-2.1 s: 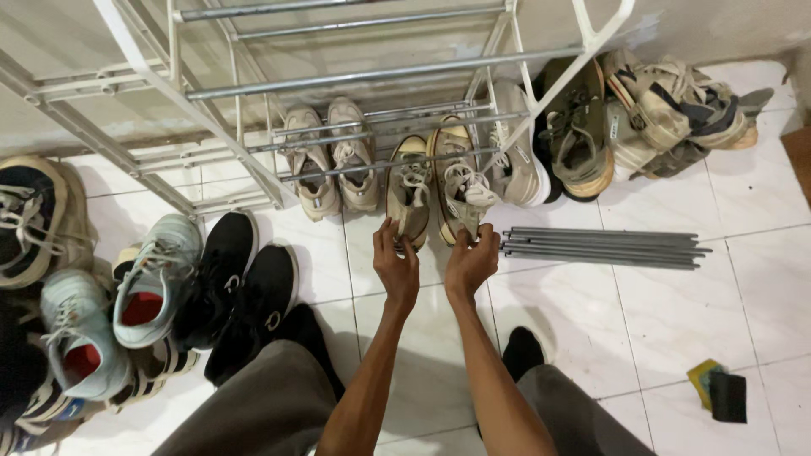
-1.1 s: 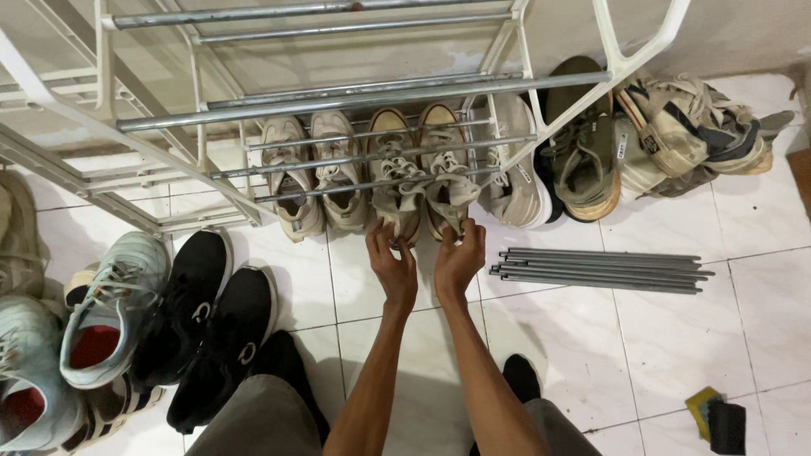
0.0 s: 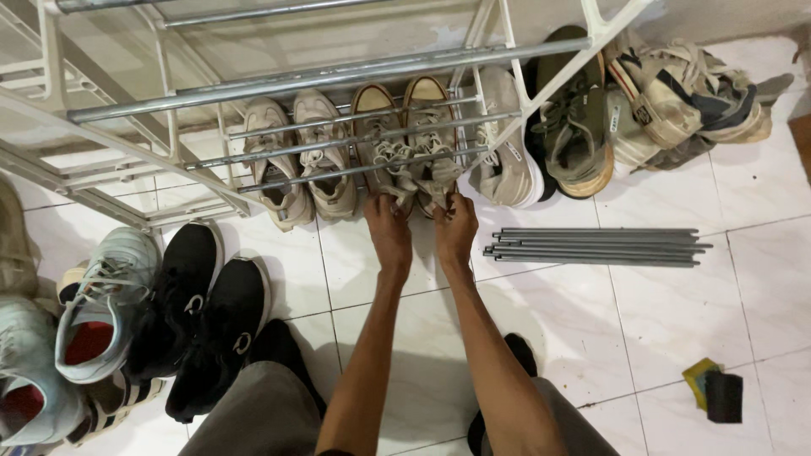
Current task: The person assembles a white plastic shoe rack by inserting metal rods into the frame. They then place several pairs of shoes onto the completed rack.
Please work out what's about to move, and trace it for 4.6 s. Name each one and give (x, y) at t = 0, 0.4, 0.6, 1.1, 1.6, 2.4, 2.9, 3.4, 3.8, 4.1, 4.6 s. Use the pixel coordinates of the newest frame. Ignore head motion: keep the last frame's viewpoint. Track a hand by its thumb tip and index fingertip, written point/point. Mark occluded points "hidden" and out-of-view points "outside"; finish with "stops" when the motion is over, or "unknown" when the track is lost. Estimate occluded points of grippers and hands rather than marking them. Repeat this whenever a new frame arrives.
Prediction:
cream and navy striped sneaker: (653, 96) (653, 96) (653, 96) (653, 96) (653, 96) (653, 96) (653, 96) (664, 57) (681, 36) (674, 54) (644, 107)
cream sneaker with navy heel: (712, 92) (712, 92) (712, 92) (712, 92) (712, 92) (712, 92) (712, 92) (708, 84) (715, 88) (718, 90) (696, 150)
left hand: (398, 213)/(391, 190) (449, 215)/(440, 203) (487, 217)/(483, 206) (547, 203)/(540, 181) (557, 193)/(554, 167) (594, 173)/(600, 140) (681, 127)/(712, 80) (673, 124)/(672, 90) (674, 115)/(675, 82) (677, 120)/(674, 85) (642, 187)/(649, 139)
right hand: (434, 207)/(445, 199) (492, 197)/(496, 196) (531, 194)/(535, 193) (584, 199)/(592, 195) (595, 180)/(607, 180) (626, 164)/(646, 152) (719, 133)/(750, 90) (720, 121)/(734, 92) (715, 120)/(741, 112) (709, 131)/(738, 125) (683, 194)/(718, 183)

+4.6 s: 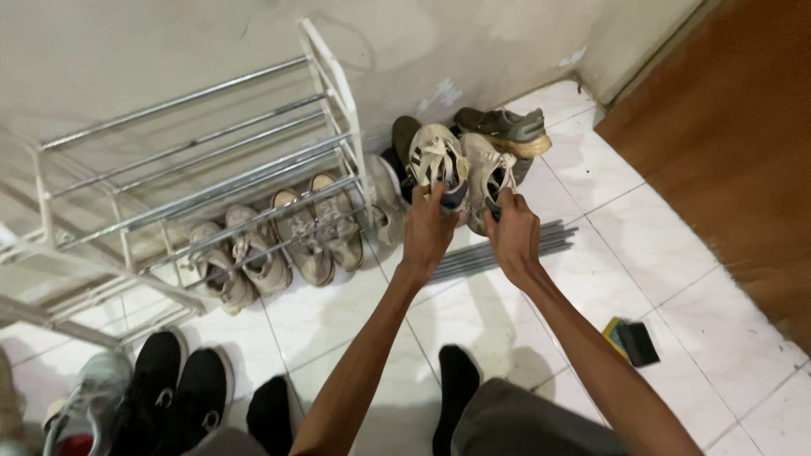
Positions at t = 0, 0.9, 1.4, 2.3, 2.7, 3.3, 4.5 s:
cream and navy striped sneaker: (437, 167) (362, 240) (289, 258) (217, 257) (219, 252) (219, 253) (141, 253)
cream sneaker with navy heel: (488, 180) (409, 249) (337, 254) (251, 239) (248, 237) (247, 239) (205, 249)
left hand: (459, 214)/(445, 185) (366, 304)/(347, 279) (283, 332)/(259, 313) (192, 320)/(165, 307) (185, 312)/(155, 299) (192, 310)/(147, 303) (437, 210)/(425, 188)
right hand: (487, 210)/(501, 198) (404, 296)/(416, 291) (330, 310)/(338, 294) (225, 294)/(232, 279) (215, 301)/(215, 293) (220, 307)/(218, 274) (480, 199)/(485, 191)

